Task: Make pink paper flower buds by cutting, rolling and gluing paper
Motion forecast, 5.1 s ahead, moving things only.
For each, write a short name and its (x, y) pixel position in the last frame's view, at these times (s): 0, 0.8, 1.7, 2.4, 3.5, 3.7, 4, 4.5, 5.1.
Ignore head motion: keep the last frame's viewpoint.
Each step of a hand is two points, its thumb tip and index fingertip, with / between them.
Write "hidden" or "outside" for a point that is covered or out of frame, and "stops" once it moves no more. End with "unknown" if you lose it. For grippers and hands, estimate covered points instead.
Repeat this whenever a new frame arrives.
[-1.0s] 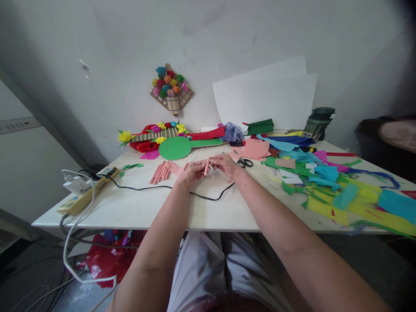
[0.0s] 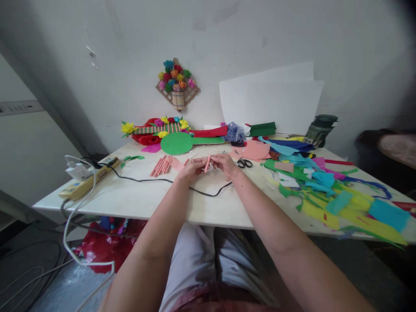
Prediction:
right hand: (211, 158)/(210, 161) (211, 158)/(212, 161) (214, 155)/(212, 161) (210, 159)/(212, 164) (206, 161)/(206, 166) (206, 161)/(208, 168) (205, 162)/(209, 170) (205, 162)/(208, 169) (204, 162)/(204, 168)

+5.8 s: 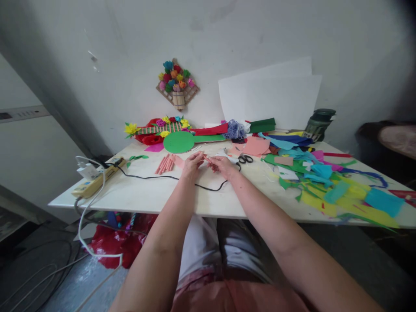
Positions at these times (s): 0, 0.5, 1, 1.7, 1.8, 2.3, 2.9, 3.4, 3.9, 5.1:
rolled pink paper tube: (208, 159) (207, 157) (206, 159) (208, 152) (208, 152) (182, 149) hidden hidden hidden hidden
white hot glue gun: (231, 159) (231, 159) (231, 159) (231, 159) (231, 159) (231, 159) (231, 159) (231, 159) (231, 159) (234, 140)
right hand: (208, 158)/(207, 161) (210, 154)/(206, 158) (206, 161)/(206, 164) (210, 155)/(209, 159) (208, 156)/(208, 161) (218, 155)/(215, 152) (230, 149)/(228, 150) (237, 148)/(235, 150) (229, 161)/(232, 159) (235, 149)/(236, 150)

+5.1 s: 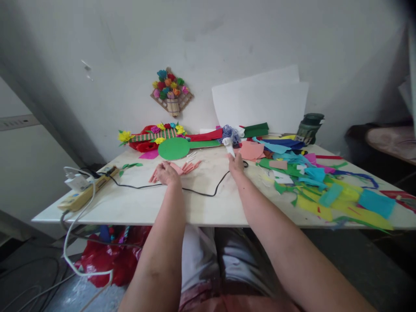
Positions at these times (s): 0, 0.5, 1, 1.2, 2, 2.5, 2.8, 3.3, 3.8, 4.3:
pink paper rectangle: (177, 169) (177, 169) (171, 167) (173, 155) (210, 164) (210, 165) (209, 164) (207, 162) (205, 164) (187, 157)
white hot glue gun: (229, 146) (213, 155) (211, 161) (210, 163) hidden hidden hidden hidden hidden (205, 165)
left hand: (163, 163)/(167, 163) (168, 163)/(166, 167) (172, 169)/(169, 170) (176, 160)/(174, 163) (211, 168)/(205, 168) (209, 164)/(205, 168) (211, 169)/(210, 168) (208, 166)/(207, 165) (204, 162)/(202, 166) (187, 153)/(185, 155)
right hand: (230, 155)/(231, 155) (219, 162)/(221, 161) (217, 165)/(220, 163) (217, 167)/(218, 163) (214, 156)/(217, 163) (211, 158)/(217, 164) (212, 157)/(214, 163) (209, 159)/(213, 164) (208, 161)/(213, 166) (216, 162)/(214, 164)

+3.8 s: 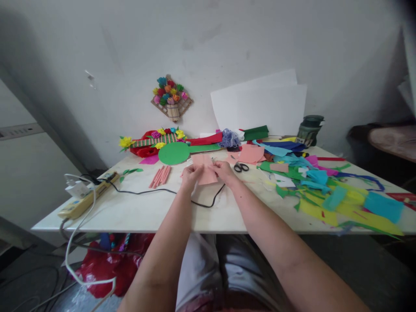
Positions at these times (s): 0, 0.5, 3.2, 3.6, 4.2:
pink paper rectangle: (205, 168) (186, 162) (172, 161) stops
left hand: (204, 166)/(202, 170) (186, 158)/(185, 160) (174, 158)/(175, 160) stops
right hand: (208, 165)/(213, 171) (216, 166)/(214, 169) (187, 161)/(188, 160) (196, 157)/(194, 158) (193, 179)/(195, 177)

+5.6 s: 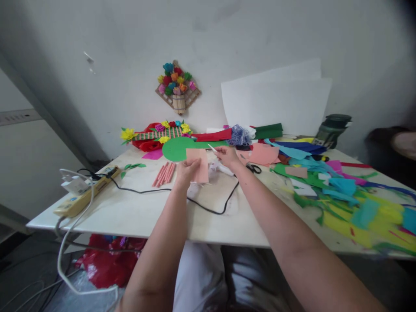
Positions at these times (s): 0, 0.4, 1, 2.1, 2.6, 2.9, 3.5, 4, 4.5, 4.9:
pink paper rectangle: (198, 166) (210, 171) (212, 177) (214, 183) stops
thin white rolling stick: (213, 149) (225, 150) (217, 154) (215, 165) (216, 165) (215, 165) (214, 166) (214, 166) (213, 165) hidden
left hand: (201, 160)/(200, 160) (214, 168)/(212, 168) (218, 171)/(215, 171) (211, 167)/(211, 173) (211, 166)/(208, 173) (211, 166)/(208, 172) (211, 168)/(210, 170) stops
right hand: (214, 153)/(213, 151) (224, 154)/(225, 154) (222, 157)/(221, 156) (216, 168)/(217, 166) (220, 157)/(218, 160) (216, 166)/(216, 167) stops

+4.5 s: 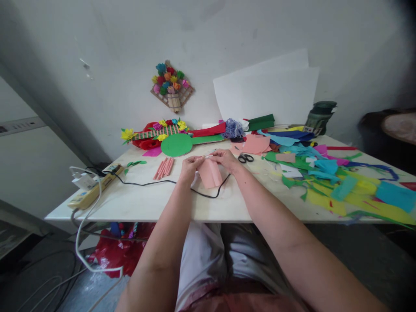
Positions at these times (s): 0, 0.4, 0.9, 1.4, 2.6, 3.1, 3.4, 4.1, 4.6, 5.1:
thin white rolling stick: (207, 156) hidden hidden hidden hidden hidden hidden (215, 150) (210, 150) (214, 144)
right hand: (208, 158)/(209, 157) (209, 158)/(209, 157) (209, 159)/(209, 157) (209, 158)/(209, 156) (209, 155)/(210, 155) (209, 157)/(209, 157) (209, 157)/(209, 156) (215, 146)/(217, 150) (214, 147)/(216, 149) (215, 145)/(212, 145)

